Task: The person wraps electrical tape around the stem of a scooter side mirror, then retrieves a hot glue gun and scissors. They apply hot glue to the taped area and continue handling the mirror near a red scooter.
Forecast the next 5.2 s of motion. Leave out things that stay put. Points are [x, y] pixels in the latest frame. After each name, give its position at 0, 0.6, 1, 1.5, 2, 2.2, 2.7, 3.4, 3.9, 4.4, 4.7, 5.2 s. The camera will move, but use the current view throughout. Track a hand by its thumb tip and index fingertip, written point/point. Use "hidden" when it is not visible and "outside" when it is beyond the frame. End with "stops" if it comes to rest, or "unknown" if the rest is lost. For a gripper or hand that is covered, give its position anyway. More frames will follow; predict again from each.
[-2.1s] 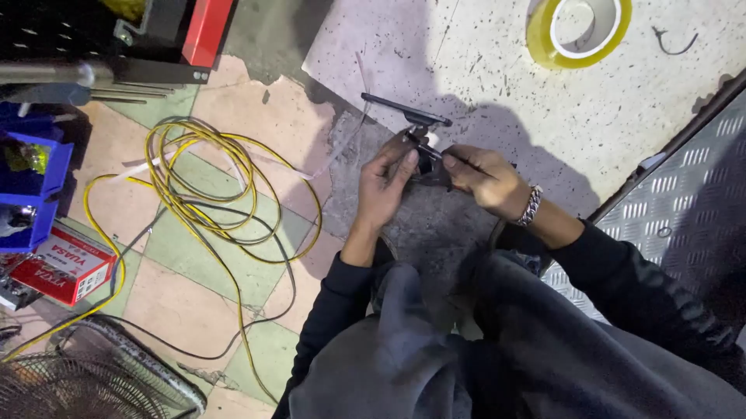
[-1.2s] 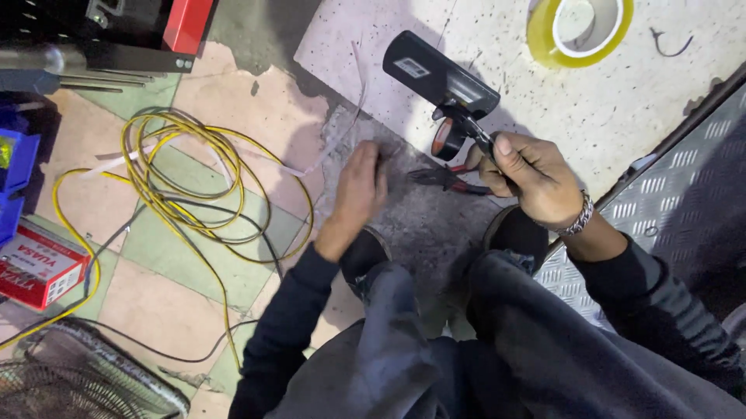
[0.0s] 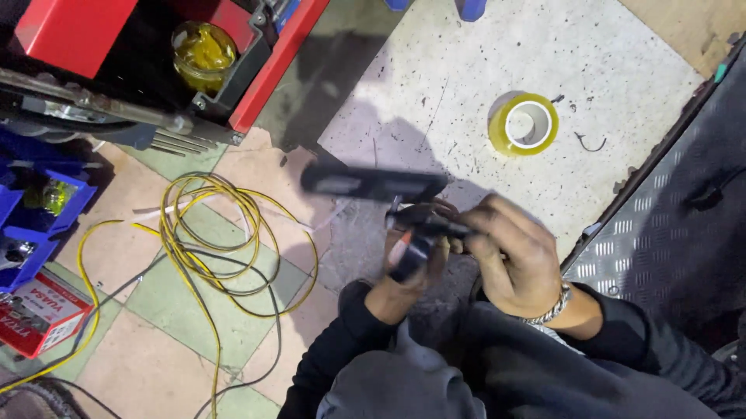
black scooter side mirror with stem: [387, 190] [398, 153] [388, 169] [385, 171] [384, 177] [382, 179] [382, 181] [380, 179] [378, 182] [372, 180] [369, 182] [368, 193]
black electrical tape roll: [410, 256] [401, 180] [413, 169] [404, 174] [404, 176] [403, 180] [408, 176] [409, 175] [405, 181] [399, 180] [398, 180] [396, 194]
left hand: [444, 218]/[445, 212] [436, 199]/[430, 198] [429, 204]/[425, 199] [423, 203]/[418, 200] [419, 204]/[419, 198] [418, 207]/[416, 201] [416, 205]/[418, 195] [416, 206]/[415, 196] [410, 207]/[415, 204] [411, 198]/[416, 197] [408, 201]/[413, 196] [404, 204]/[402, 212]
right hand: [475, 234]/[449, 223] [449, 197]/[439, 197] [456, 198]/[443, 210] [450, 205]/[437, 213] [441, 208]/[432, 214] [438, 210]/[431, 215] [430, 216]/[426, 223] [425, 220]/[421, 241] [417, 221]/[414, 203] [415, 219]/[412, 201] [416, 221]/[415, 201] [435, 222]/[439, 209]

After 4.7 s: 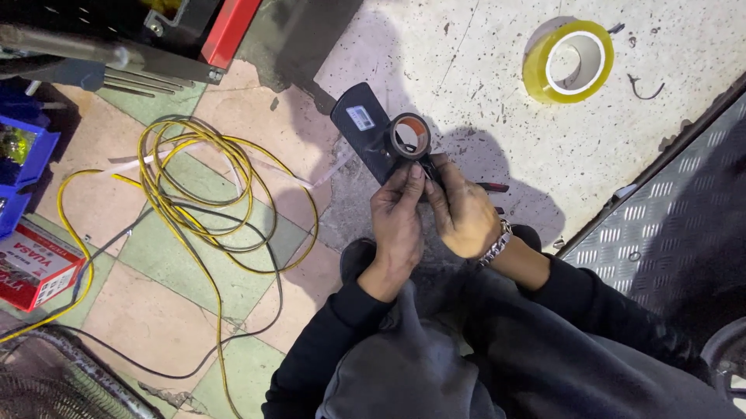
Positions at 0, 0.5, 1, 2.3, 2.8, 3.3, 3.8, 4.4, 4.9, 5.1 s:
black scooter side mirror with stem: [374, 137] [373, 148] [395, 150] [414, 204] [419, 194] [430, 177] [436, 177] [454, 186] [438, 194] [448, 197]
black electrical tape roll: [408, 136] [405, 150] [419, 198] [429, 234] [439, 211] [466, 186] [467, 149] [437, 164] [434, 171] [436, 178]
left hand: [420, 163]/[425, 157] [416, 172]/[412, 179] [413, 190]/[417, 207] [431, 227]/[427, 198] [422, 202]/[408, 180] [432, 190]/[416, 176] [442, 193]/[431, 173] [445, 203]/[436, 197] [432, 202]/[424, 194] [434, 210]/[429, 200]
right hand: [427, 185]/[427, 161] [448, 185]/[455, 169] [464, 168]/[472, 162] [458, 201]/[437, 187] [437, 205]/[452, 193] [475, 240]/[478, 195] [470, 185]/[466, 165] [469, 192]/[449, 191] [466, 208]/[456, 158] [461, 215]/[450, 184]

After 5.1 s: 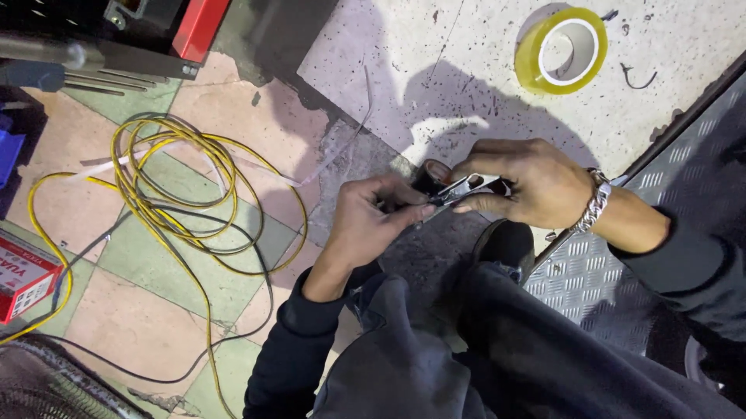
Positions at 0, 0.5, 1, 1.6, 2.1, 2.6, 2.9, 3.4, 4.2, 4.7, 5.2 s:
black scooter side mirror with stem: [445, 196] [414, 228] [400, 229] [406, 205] [413, 205] [422, 201] [445, 183] [454, 166] [470, 161] [466, 162] [457, 183]
black electrical tape roll: [432, 176] [436, 188] [427, 186] [431, 193] [438, 231] [450, 211] [436, 160] [458, 137] [478, 188] [475, 190] [477, 195]
left hand: [431, 209]/[425, 198] [427, 215]/[427, 195] [424, 204]/[436, 169] [455, 233]/[436, 163] [427, 225]/[425, 198] [433, 214]/[423, 191] [452, 192]/[442, 176] [452, 182]/[455, 172] [468, 171]/[463, 163] [461, 170]/[464, 166] [454, 170]/[456, 169]
right hand: [459, 214]/[447, 182] [462, 218]/[468, 195] [459, 221]/[459, 197] [449, 210]/[455, 190] [458, 210]/[459, 194] [447, 225]/[458, 207] [430, 154]/[446, 152] [453, 160]/[455, 111] [465, 190]/[473, 203] stops

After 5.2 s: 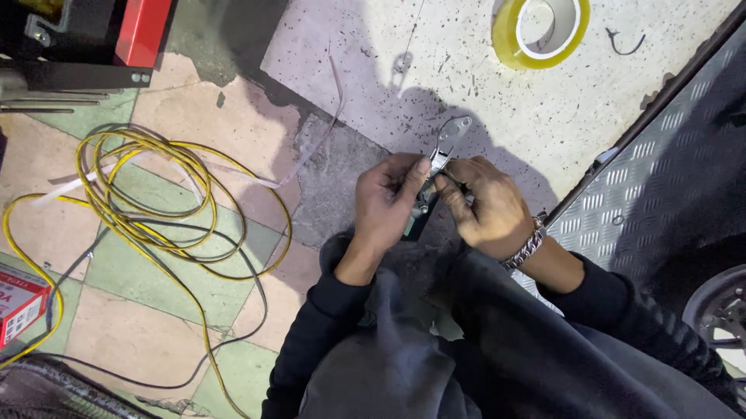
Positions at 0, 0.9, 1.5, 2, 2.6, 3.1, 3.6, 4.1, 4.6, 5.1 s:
black scooter side mirror with stem: [431, 175] [446, 183] [446, 158] [441, 156] [459, 186] [435, 170] [440, 169] [443, 172] [445, 185] [429, 166]
black electrical tape roll: [455, 184] [445, 157] [456, 182] [469, 194] [449, 168] [430, 187] [464, 197] [458, 192] [431, 168] [441, 183]
left hand: [427, 162]/[430, 159] [447, 198]/[439, 186] [433, 179]/[433, 161] [432, 172]/[430, 163] [445, 197]/[449, 190] [424, 195]/[429, 174] [436, 181]/[434, 167] [434, 181]/[431, 172] [429, 195]/[432, 187] [418, 174]/[422, 162]
right hand: [441, 185]/[451, 190] [448, 166]/[447, 158] [433, 201]/[436, 177] [450, 188]/[466, 225] [475, 160]/[462, 159] [452, 223]/[439, 199] [446, 185]/[453, 213] [446, 182]/[446, 197] [453, 157]/[435, 158] [436, 203]/[445, 209]

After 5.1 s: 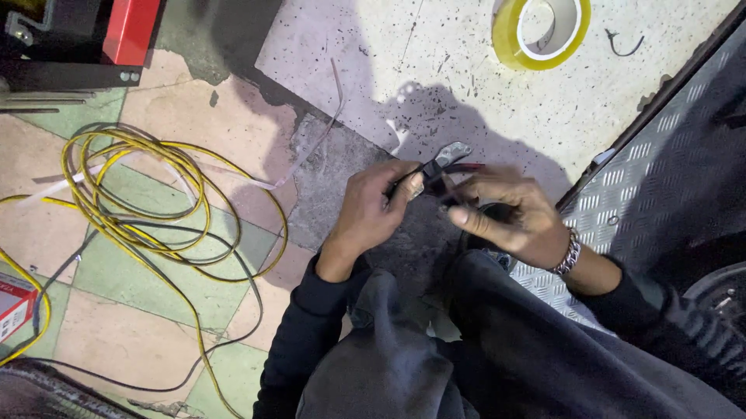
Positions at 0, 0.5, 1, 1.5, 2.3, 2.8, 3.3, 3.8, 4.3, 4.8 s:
black scooter side mirror with stem: [429, 170] [443, 172] [439, 184] [423, 187] [382, 121] [380, 128] [375, 123] [362, 150] [342, 167] [386, 117]
black electrical tape roll: [443, 189] [464, 194] [442, 191] [439, 196] [412, 205] [401, 203] [415, 173] [417, 180] [406, 221] [410, 183]
left hand: [418, 177]/[421, 165] [436, 181]/[438, 174] [422, 196]/[411, 188] [411, 193]/[411, 177] [436, 200]/[426, 198] [432, 201]/[426, 197] [414, 200]/[396, 187] [399, 162]/[421, 164] [404, 183]/[415, 173] [414, 168]/[416, 175]
right hand: [438, 210]/[447, 215] [445, 185]/[449, 209] [455, 191]/[449, 201] [480, 212]/[451, 205] [451, 205]/[450, 179] [459, 203]/[454, 237] [442, 208]/[437, 225] [445, 204]/[447, 198] [433, 204]/[438, 193] [457, 165]/[465, 165]

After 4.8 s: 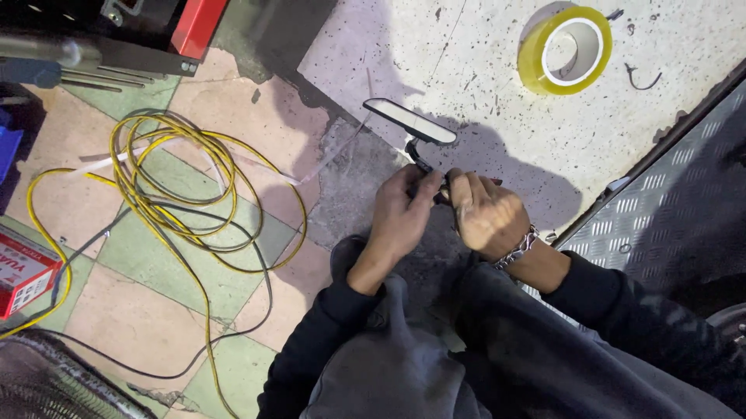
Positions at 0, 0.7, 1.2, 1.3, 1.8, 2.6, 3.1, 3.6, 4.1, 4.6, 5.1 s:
black scooter side mirror with stem: [410, 128] [404, 144] [402, 155] [401, 156] [401, 155] [392, 151] [406, 142] [407, 153] [394, 164] [396, 180] [404, 163]
black electrical tape roll: [429, 189] [426, 186] [454, 177] [447, 193] [415, 206] [405, 200] [432, 172] [438, 184] [418, 194] [429, 189] [439, 185]
left hand: [434, 174]/[435, 182] [443, 185]/[445, 174] [421, 186]/[426, 188] [405, 162]/[429, 178] [423, 191]/[425, 189] [422, 187]/[426, 178] [428, 188]/[422, 177] [431, 193]/[429, 182] [432, 203]/[423, 182] [418, 214]/[411, 184] [385, 173]/[371, 147]
right hand: [474, 178]/[481, 179] [461, 179]/[459, 216] [449, 208]/[462, 214] [441, 210]/[460, 213] [449, 203]/[443, 190] [445, 187]/[443, 215] [441, 199]/[438, 215] [428, 212]/[437, 208] [421, 213]/[413, 202] [419, 223]/[429, 230] [429, 207]/[437, 225]

